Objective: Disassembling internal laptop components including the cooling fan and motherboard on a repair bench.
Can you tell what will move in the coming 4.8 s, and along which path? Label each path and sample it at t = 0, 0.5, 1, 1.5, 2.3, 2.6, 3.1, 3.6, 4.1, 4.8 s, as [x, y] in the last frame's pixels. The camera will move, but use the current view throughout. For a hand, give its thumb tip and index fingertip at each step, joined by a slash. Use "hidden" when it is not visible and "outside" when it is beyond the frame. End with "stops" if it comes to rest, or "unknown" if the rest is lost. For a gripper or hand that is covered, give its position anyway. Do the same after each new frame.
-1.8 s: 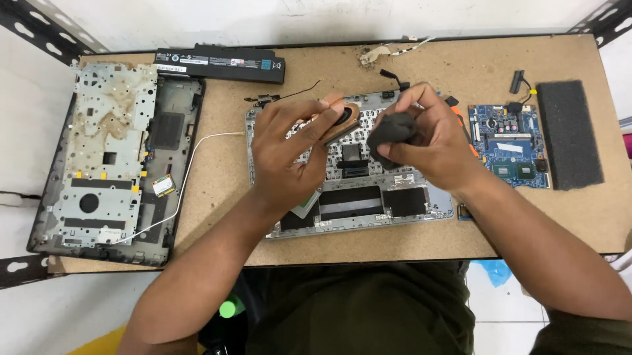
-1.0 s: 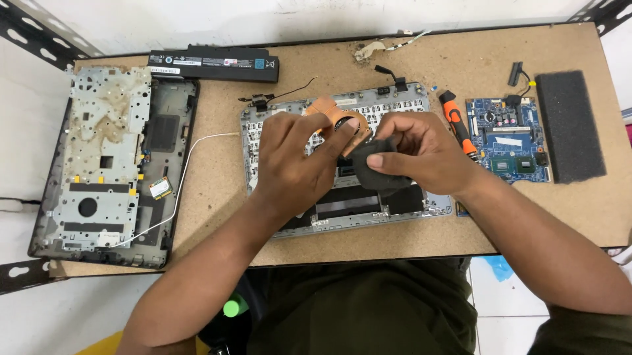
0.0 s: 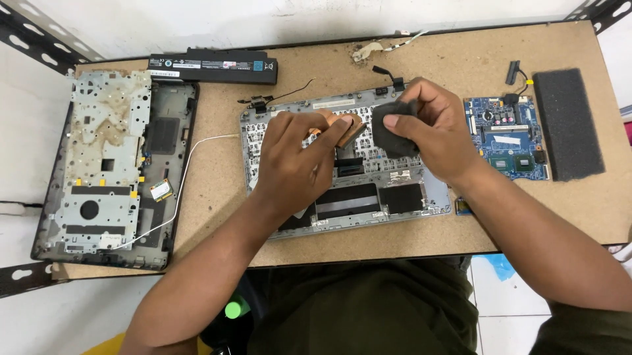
copper heatsink and cooling fan assembly: [334, 127] [323, 120] [341, 141] [346, 148] [348, 148] [345, 143] [346, 142] [344, 138] [351, 135] [360, 139]
small dark grey foam sponge: [394, 130] [391, 136] [378, 152] [381, 144] [398, 129] [390, 130] [386, 138] [392, 130] [385, 142] [389, 143]
left hand: [327, 132]/[351, 123] [322, 128]/[330, 104] [343, 136]/[347, 115] [345, 146]/[353, 123] [342, 149]/[348, 119] [342, 144]/[346, 110] [344, 144]/[343, 108] [339, 142]/[340, 108] [344, 148]/[349, 111] [355, 159]/[362, 123]
right hand: [382, 117]/[393, 118] [380, 125]/[389, 123] [371, 148]/[380, 138] [374, 139]/[383, 128] [392, 122]/[405, 122] [374, 130]/[389, 130] [377, 131]/[384, 124] [373, 131]/[376, 115] [371, 138]/[385, 121] [367, 146]/[389, 126]

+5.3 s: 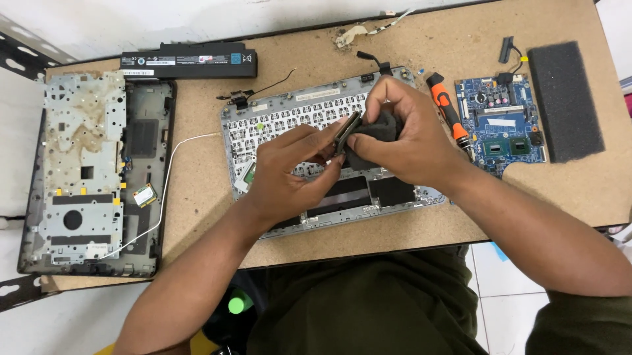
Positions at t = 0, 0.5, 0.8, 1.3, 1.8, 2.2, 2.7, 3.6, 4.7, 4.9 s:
copper heatsink and cooling fan assembly: [343, 135] [342, 133] [341, 134] [332, 132] [328, 131] [328, 131] [326, 130] [323, 128] stops
small dark grey foam sponge: [372, 136] [372, 137] [371, 138] [385, 116] [388, 116] [391, 119] [386, 105] [383, 116] [373, 129] [371, 131]
left hand: [339, 159]/[345, 122] [338, 157]/[344, 120] [337, 158]/[343, 119] [329, 140]/[324, 130] [326, 136]/[315, 140] [324, 134]/[318, 134] [323, 135]/[320, 118] [320, 133]/[317, 115] [330, 144]/[317, 105] [331, 144]/[315, 105]
right hand: [352, 138]/[373, 120] [357, 133]/[377, 119] [356, 134]/[376, 125] [369, 107]/[371, 95] [370, 105]/[370, 99] [368, 106]/[373, 105] [362, 113]/[359, 98] [353, 138]/[353, 117] [347, 136]/[357, 124] [343, 139]/[353, 127]

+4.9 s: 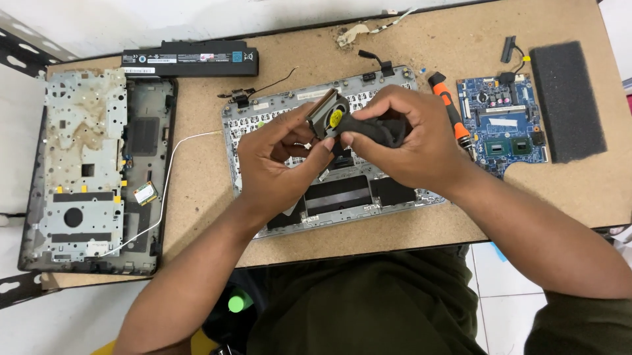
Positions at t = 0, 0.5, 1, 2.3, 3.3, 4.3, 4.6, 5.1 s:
copper heatsink and cooling fan assembly: [328, 122] [329, 122] [329, 121] [330, 125] [330, 130] [336, 103] [323, 123] [311, 118]
small dark grey foam sponge: [374, 130] [373, 131] [367, 137] [374, 134] [401, 100] [388, 120] [378, 134] [367, 134]
left hand: [333, 143]/[318, 104] [333, 141]/[320, 103] [333, 143]/[320, 104] [336, 142]/[329, 102] [313, 134]/[324, 129] [312, 122]/[294, 119] [332, 134]/[335, 135] [319, 127]/[319, 119]
right hand: [346, 137]/[356, 126] [344, 128]/[353, 123] [339, 145]/[344, 130] [345, 133]/[354, 118] [371, 104]/[377, 92] [361, 124]/[369, 117] [350, 140]/[356, 129] [344, 142]/[358, 120]

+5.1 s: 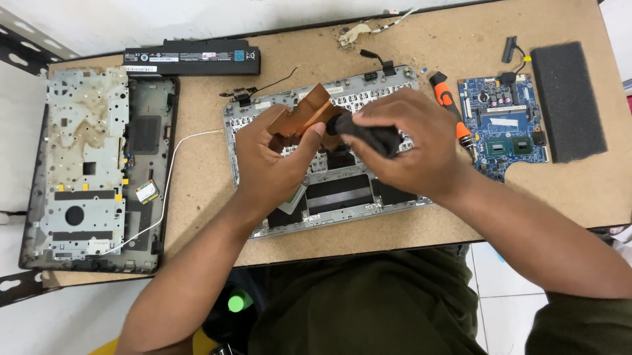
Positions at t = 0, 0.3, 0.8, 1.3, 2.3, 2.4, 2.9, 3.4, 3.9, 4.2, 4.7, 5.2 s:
copper heatsink and cooling fan assembly: [313, 117] [314, 122] [312, 118] [313, 119] [311, 123] [316, 127] stops
small dark grey foam sponge: [369, 133] [363, 138] [370, 133] [358, 150] [358, 157] [352, 160] [358, 157] [368, 154] [369, 153] [361, 155] [364, 153] [371, 150]
left hand: [321, 126]/[321, 118] [326, 129]/[320, 131] [317, 124]/[314, 135] [319, 126]/[319, 124] [318, 130]/[316, 136] [317, 133]/[322, 130] [318, 133]/[323, 131] [322, 135]/[325, 129] [322, 137]/[323, 130] [328, 138]/[329, 130] [327, 138]/[327, 130] [323, 133]/[328, 129]
right hand: [346, 141]/[361, 119] [342, 134]/[353, 131] [347, 126]/[356, 123] [334, 153]/[341, 142] [336, 152]/[345, 144] [335, 152]/[339, 156] [334, 146]/[342, 150] [343, 138]/[349, 142] [347, 138]/[350, 142] [338, 146]/[342, 149] [345, 144]/[347, 146] [351, 137]/[353, 139]

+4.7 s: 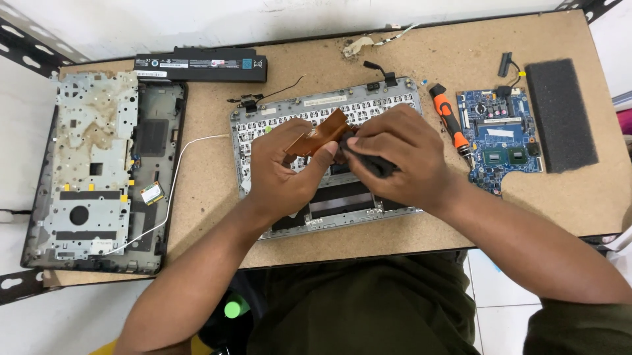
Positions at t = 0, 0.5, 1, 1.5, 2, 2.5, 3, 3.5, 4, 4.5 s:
copper heatsink and cooling fan assembly: [324, 135] [323, 133] [318, 128] [321, 130] [312, 125] [314, 123] [315, 124] [319, 127] stops
small dark grey foam sponge: [368, 159] [374, 156] [370, 145] [372, 154] [366, 134] [361, 147] [362, 137] [367, 142] [371, 147] [372, 148]
left hand: [333, 144]/[332, 136] [329, 139]/[333, 135] [321, 135]/[324, 127] [326, 137]/[327, 129] [319, 133]/[321, 123] [324, 129]/[325, 121] [320, 129]/[323, 122] [325, 133]/[328, 129] stops
right hand: [349, 149]/[352, 151] [356, 143]/[358, 145] [350, 135]/[352, 135] [352, 141]/[355, 147] [347, 132]/[354, 120] [344, 139]/[344, 139] [351, 129]/[351, 126] [355, 131]/[355, 132] [357, 138]/[356, 138] [356, 136]/[357, 139]

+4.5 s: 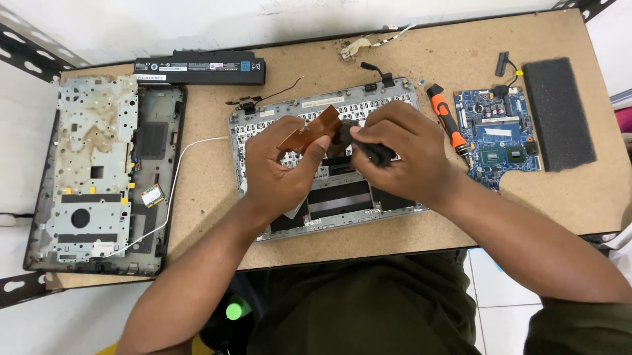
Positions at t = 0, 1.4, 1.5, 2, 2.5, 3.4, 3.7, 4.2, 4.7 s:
small dark grey foam sponge: [369, 149] [374, 156] [361, 158] [360, 157] [367, 153] [367, 151] [357, 159] stops
right hand: [353, 137]/[354, 140] [355, 145]/[354, 149] [343, 149]/[345, 153] [347, 148]/[346, 154] [353, 142]/[350, 149] [354, 142]/[353, 147] [342, 149]/[341, 155] [344, 148]/[346, 151] [345, 147]/[345, 148]

